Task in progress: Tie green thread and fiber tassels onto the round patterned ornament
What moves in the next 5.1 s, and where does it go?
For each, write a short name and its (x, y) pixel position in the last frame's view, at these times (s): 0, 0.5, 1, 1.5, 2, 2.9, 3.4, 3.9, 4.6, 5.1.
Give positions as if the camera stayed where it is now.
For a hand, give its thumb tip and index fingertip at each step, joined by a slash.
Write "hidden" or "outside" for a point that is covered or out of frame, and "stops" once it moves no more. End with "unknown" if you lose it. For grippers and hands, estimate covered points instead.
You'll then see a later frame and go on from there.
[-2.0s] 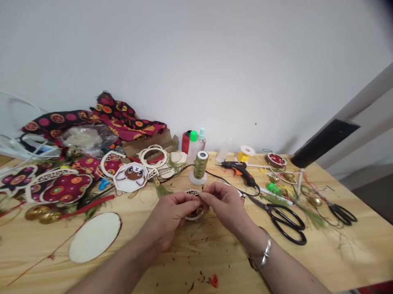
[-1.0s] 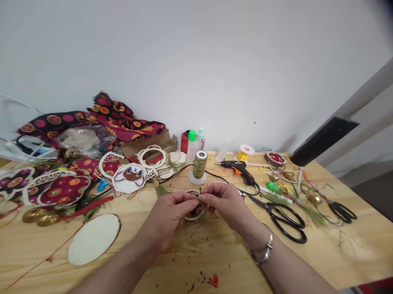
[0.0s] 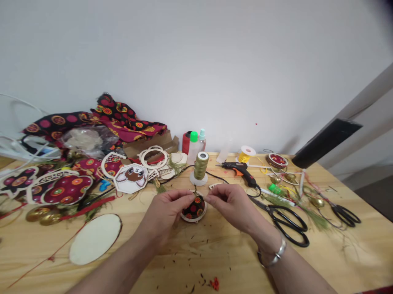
green thread strands: (198, 195) (189, 202) (196, 194) (193, 200) (189, 189) (197, 200) (203, 199) (204, 199) (204, 200) (202, 197)
left hand: (198, 196)/(197, 196) (194, 192)/(192, 193) (197, 195)/(195, 197) (196, 195)/(195, 194) (191, 189)/(189, 190) (202, 200)/(202, 203) (205, 204)/(206, 205) (206, 204)/(208, 207) (206, 204)/(206, 206) (201, 199)/(201, 204)
right hand: (205, 198)/(206, 206) (194, 225)/(190, 230) (204, 198)/(201, 195) (192, 208)/(192, 208) (215, 208)/(219, 216) (198, 199)/(197, 194) (202, 197)/(205, 202) (203, 196)/(206, 204) (203, 195)/(208, 205) (201, 200)/(200, 202)

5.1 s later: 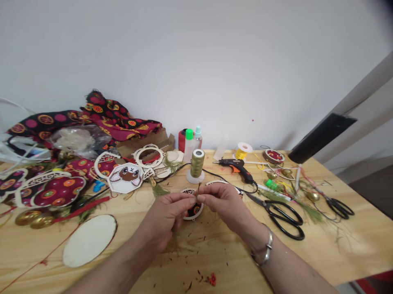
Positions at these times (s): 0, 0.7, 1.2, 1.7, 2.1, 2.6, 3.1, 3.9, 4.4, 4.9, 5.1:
green thread strands: (197, 195) (199, 198) (198, 197) (197, 198) (198, 198) (203, 197) (206, 192) (219, 196) (206, 192) (202, 195) (202, 195)
left hand: (197, 197)/(197, 202) (200, 202)/(201, 204) (198, 201)/(199, 205) (192, 205)/(190, 206) (191, 208)/(192, 208) (198, 208)/(201, 213) (200, 212)/(208, 215) unknown
right hand: (196, 198)/(195, 200) (199, 198)/(201, 202) (202, 195)/(203, 202) (204, 193)/(204, 198) (204, 193)/(204, 198) (207, 189)/(207, 194) (207, 184)/(211, 192) (229, 171)/(231, 181) (206, 191)/(210, 197) (199, 194)/(203, 200) (199, 194)/(204, 200)

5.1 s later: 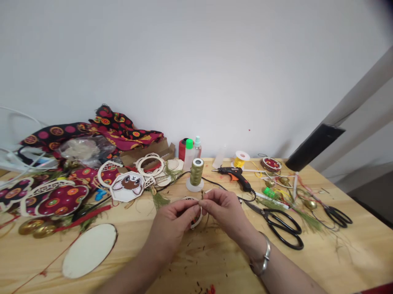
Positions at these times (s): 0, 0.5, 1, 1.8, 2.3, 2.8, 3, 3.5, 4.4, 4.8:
green thread strands: (201, 203) (201, 205) (200, 204) (192, 202) (195, 200) (200, 206) (201, 206) (203, 207) (201, 202) (199, 202)
left hand: (202, 206)/(205, 206) (202, 208)/(203, 213) (200, 206)/(200, 211) (194, 198)/(194, 202) (197, 201)/(195, 206) (203, 206)/(201, 213) (204, 209)/(203, 215) (204, 210)/(199, 224) (201, 206)/(202, 213) (198, 206)/(196, 216)
right hand: (199, 202)/(204, 207) (199, 206)/(204, 208) (201, 200)/(199, 203) (197, 216)/(198, 228) (203, 200)/(201, 201) (201, 201)/(202, 204) (202, 202)/(205, 208) (201, 198)/(198, 202) (201, 202)/(199, 208) (197, 204)/(200, 208)

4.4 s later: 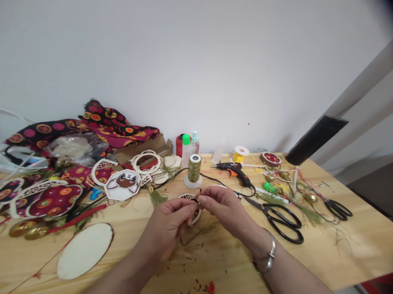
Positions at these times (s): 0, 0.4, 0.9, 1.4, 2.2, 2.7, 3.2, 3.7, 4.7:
green thread strands: (198, 200) (196, 200) (198, 199) (204, 200) (207, 197) (200, 201) (198, 203) (197, 206) (191, 198)
left hand: (199, 204)/(199, 211) (195, 204)/(194, 215) (198, 202)/(198, 196) (202, 212)/(202, 225) (162, 183)/(168, 185) (197, 204)/(203, 193) (199, 205)/(201, 206) (200, 209)/(201, 213) (192, 199)/(191, 202)
right hand: (198, 200)/(196, 205) (194, 202)/(197, 206) (200, 197)/(201, 202) (205, 190)/(207, 197) (207, 191)/(212, 197) (199, 203)/(203, 209) (198, 202)/(202, 207) (195, 205)/(202, 208) (201, 201)/(195, 203)

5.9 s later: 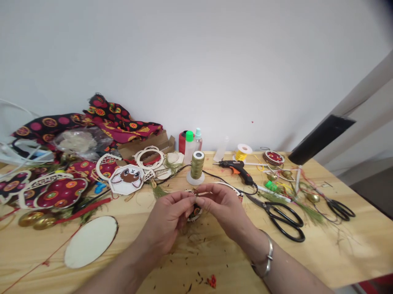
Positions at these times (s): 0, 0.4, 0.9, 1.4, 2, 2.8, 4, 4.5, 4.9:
green thread strands: (195, 198) (197, 199) (201, 199) (202, 200) (201, 199) (200, 197) (197, 198) (201, 195) (208, 194)
left hand: (198, 198)/(194, 207) (201, 202)/(200, 209) (202, 202)/(201, 209) (202, 201)/(204, 206) (203, 201)/(204, 206) (199, 199)/(198, 207) (197, 195)/(199, 197) (195, 198)/(199, 202) (205, 212)/(210, 224)
right hand: (197, 200)/(197, 192) (197, 197)/(200, 202) (201, 196)/(207, 205) (202, 196)/(207, 205) (202, 196)/(205, 205) (199, 198)/(204, 201) (198, 208)/(199, 213) (206, 192)/(208, 196) (206, 189)/(210, 196)

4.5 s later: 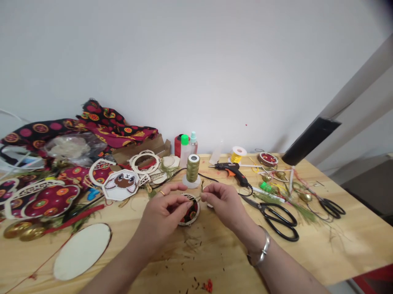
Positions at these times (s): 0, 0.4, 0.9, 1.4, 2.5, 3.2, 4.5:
green thread strands: (196, 198) (203, 197) (207, 192) (198, 197) (197, 202) (196, 203) (188, 192)
left hand: (190, 201)/(194, 206) (200, 216)/(205, 227) (162, 182)/(163, 200) (190, 200)/(196, 186) (198, 207)/(196, 214) (198, 209)/(196, 215) (188, 193)/(187, 199)
right hand: (202, 195)/(203, 199) (201, 192)/(205, 199) (206, 187)/(212, 195) (195, 201)/(201, 207) (194, 204)/(201, 207) (195, 207)/(201, 208) (202, 201)/(196, 206)

